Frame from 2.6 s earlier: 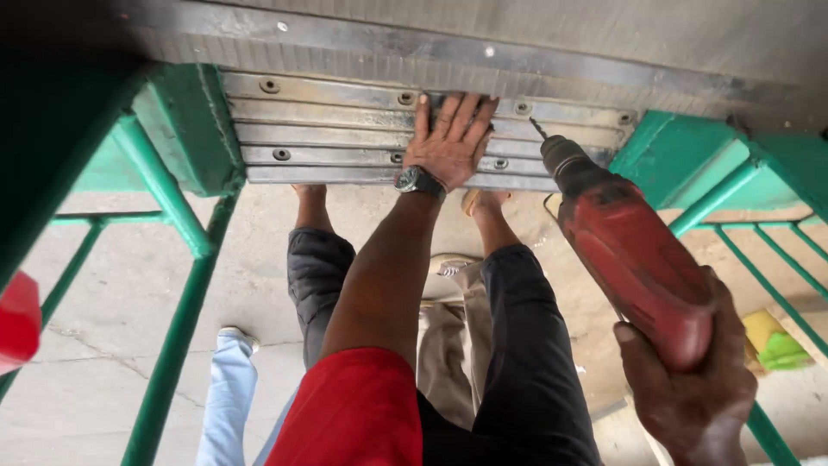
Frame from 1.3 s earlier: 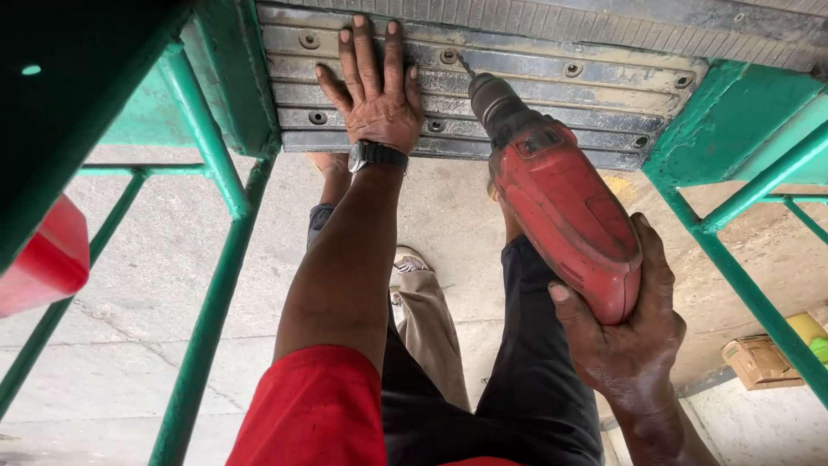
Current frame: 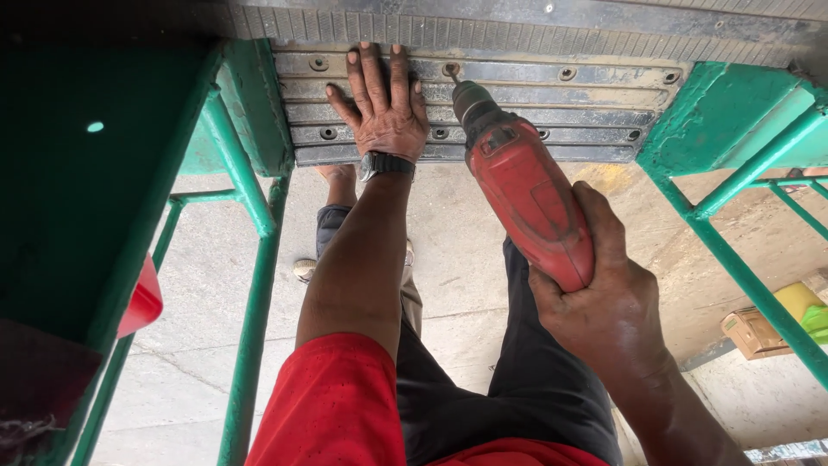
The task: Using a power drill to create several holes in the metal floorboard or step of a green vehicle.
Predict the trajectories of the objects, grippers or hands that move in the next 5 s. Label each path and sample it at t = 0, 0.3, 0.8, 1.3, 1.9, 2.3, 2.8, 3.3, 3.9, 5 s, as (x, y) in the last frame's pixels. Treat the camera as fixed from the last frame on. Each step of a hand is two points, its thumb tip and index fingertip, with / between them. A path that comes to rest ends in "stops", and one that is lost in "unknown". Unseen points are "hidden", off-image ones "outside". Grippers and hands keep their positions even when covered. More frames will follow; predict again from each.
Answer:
red corded power drill: (524, 194) (524, 191) (519, 186) (511, 189) (504, 186) (508, 185) (513, 188) (470, 152) (542, 261) (504, 244)
right hand: (541, 260)/(587, 188) (540, 258)/(586, 183) (544, 256)/(577, 177) (539, 256)/(569, 181) (535, 247)/(561, 185) (545, 238)/(559, 182) (546, 245)/(566, 185) (514, 231)/(522, 152) (550, 332)/(612, 267) (515, 301)/(551, 239)

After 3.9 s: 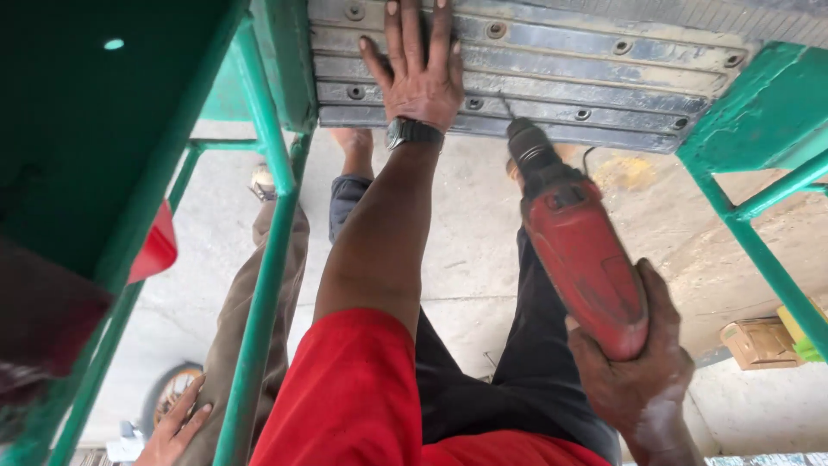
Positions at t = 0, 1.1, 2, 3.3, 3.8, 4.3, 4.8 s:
red corded power drill: (578, 249) (541, 227) (519, 220) (642, 291) (623, 286) (628, 279) (645, 276)
left hand: (458, 48)/(445, 3) (458, 44)/(445, 2) (458, 42)/outside (384, 146)/(370, 128) (401, 130)/(366, 124) (400, 130)/(367, 126) (320, 168)/(311, 159)
right hand: (579, 325)/(657, 263) (545, 289)/(596, 226) (537, 283)/(566, 227) (622, 351)/(699, 312) (605, 359)/(677, 304) (609, 341)/(681, 298) (623, 336)/(687, 303)

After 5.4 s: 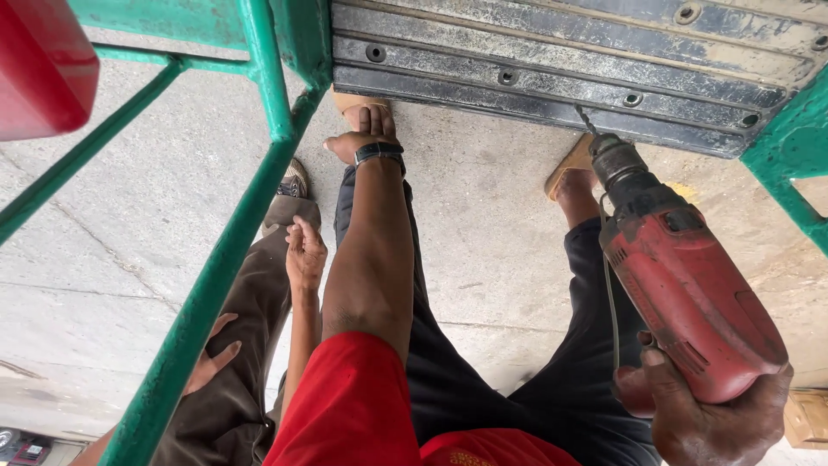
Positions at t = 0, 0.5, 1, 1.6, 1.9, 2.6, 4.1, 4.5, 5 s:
red corded power drill: (683, 278) (693, 274) (689, 300) (623, 324) (625, 339) (670, 334) (684, 313) (684, 312) (679, 319)
left hand: (311, 184)/(325, 165) (317, 111)/(336, 95) (361, 84)/(348, 84) (458, 17)/outside unknown
right hand: (648, 348)/(727, 314) (651, 343)/(733, 312) (655, 370)/(741, 330) (612, 396)/(690, 352) (616, 404)/(683, 363) (664, 362)/(680, 344) (675, 338)/(690, 324) (673, 337)/(691, 321) (666, 347)/(692, 328)

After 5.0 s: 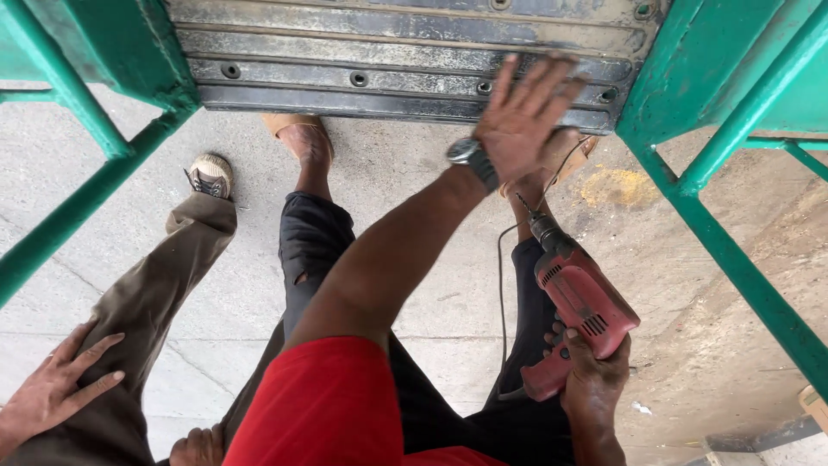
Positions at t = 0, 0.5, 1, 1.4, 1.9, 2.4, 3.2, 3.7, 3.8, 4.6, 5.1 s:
red corded power drill: (582, 300) (479, 342) (383, 233) (362, 209) (328, 186) (308, 182) (313, 172) (322, 159) (332, 153) (395, 229) (417, 249)
left hand: (570, 130)/(576, 74) (312, 2)/outside (318, 7)/outside (319, 10)/outside (319, 7)/outside (323, 12)/outside (325, 14)/outside (325, 13)/outside (325, 12)/outside (323, 15)/outside (318, 13)/outside
right hand: (569, 330)/(599, 308) (435, 402)/(524, 367) (364, 309)/(444, 257) (347, 285)/(421, 229) (326, 266)/(371, 197) (315, 258)/(342, 190) (321, 252)/(347, 178) (333, 242)/(363, 150) (333, 238)/(376, 144) (357, 323)/(461, 251) (390, 331)/(478, 275)

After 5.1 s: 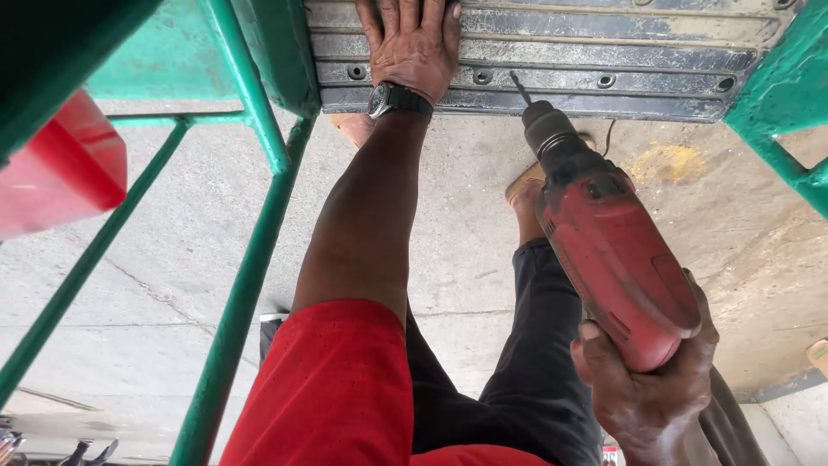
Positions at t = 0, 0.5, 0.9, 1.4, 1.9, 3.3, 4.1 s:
red corded power drill: (611, 252) (670, 245) (676, 107) outside outside (729, 334) (747, 323)
left hand: (452, 11)/outside (453, 6)/outside (449, 8)/outside (453, 11)/outside (454, 11)/outside (657, 126)/(672, 55) (697, 109)/(721, 95)
right hand: (589, 329)/(686, 277) (601, 321)/(697, 272) (584, 260)/(690, 200) (565, 212)/(679, 136) (558, 201)/(643, 100) (660, 373)/(709, 356) (682, 362)/(729, 346)

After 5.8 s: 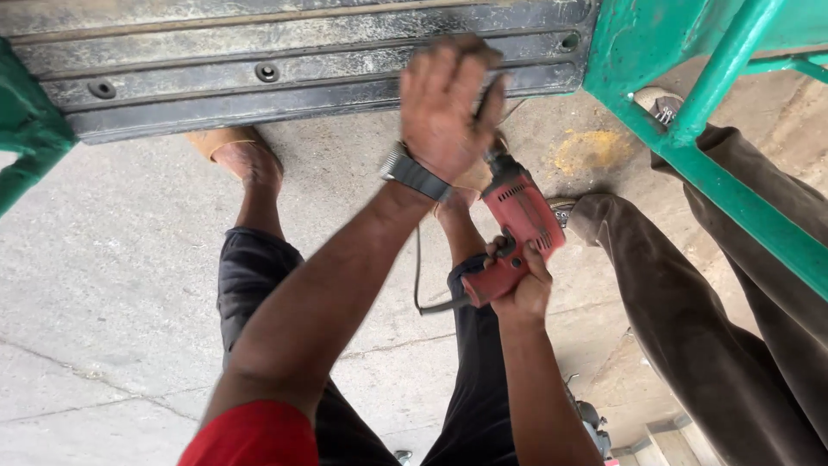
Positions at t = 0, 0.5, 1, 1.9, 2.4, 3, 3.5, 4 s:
red corded power drill: (521, 220) (475, 142) (448, 130) (448, 130) (448, 130) (448, 130) (423, 159) (519, 217)
right hand: (526, 242)/(514, 231) (481, 143)/(467, 138) (544, 128)/(547, 123) (580, 95)/(579, 97) (578, 97)/(574, 100) (481, 142)/(479, 143) (416, 153)/(422, 157) (503, 277)/(533, 276)

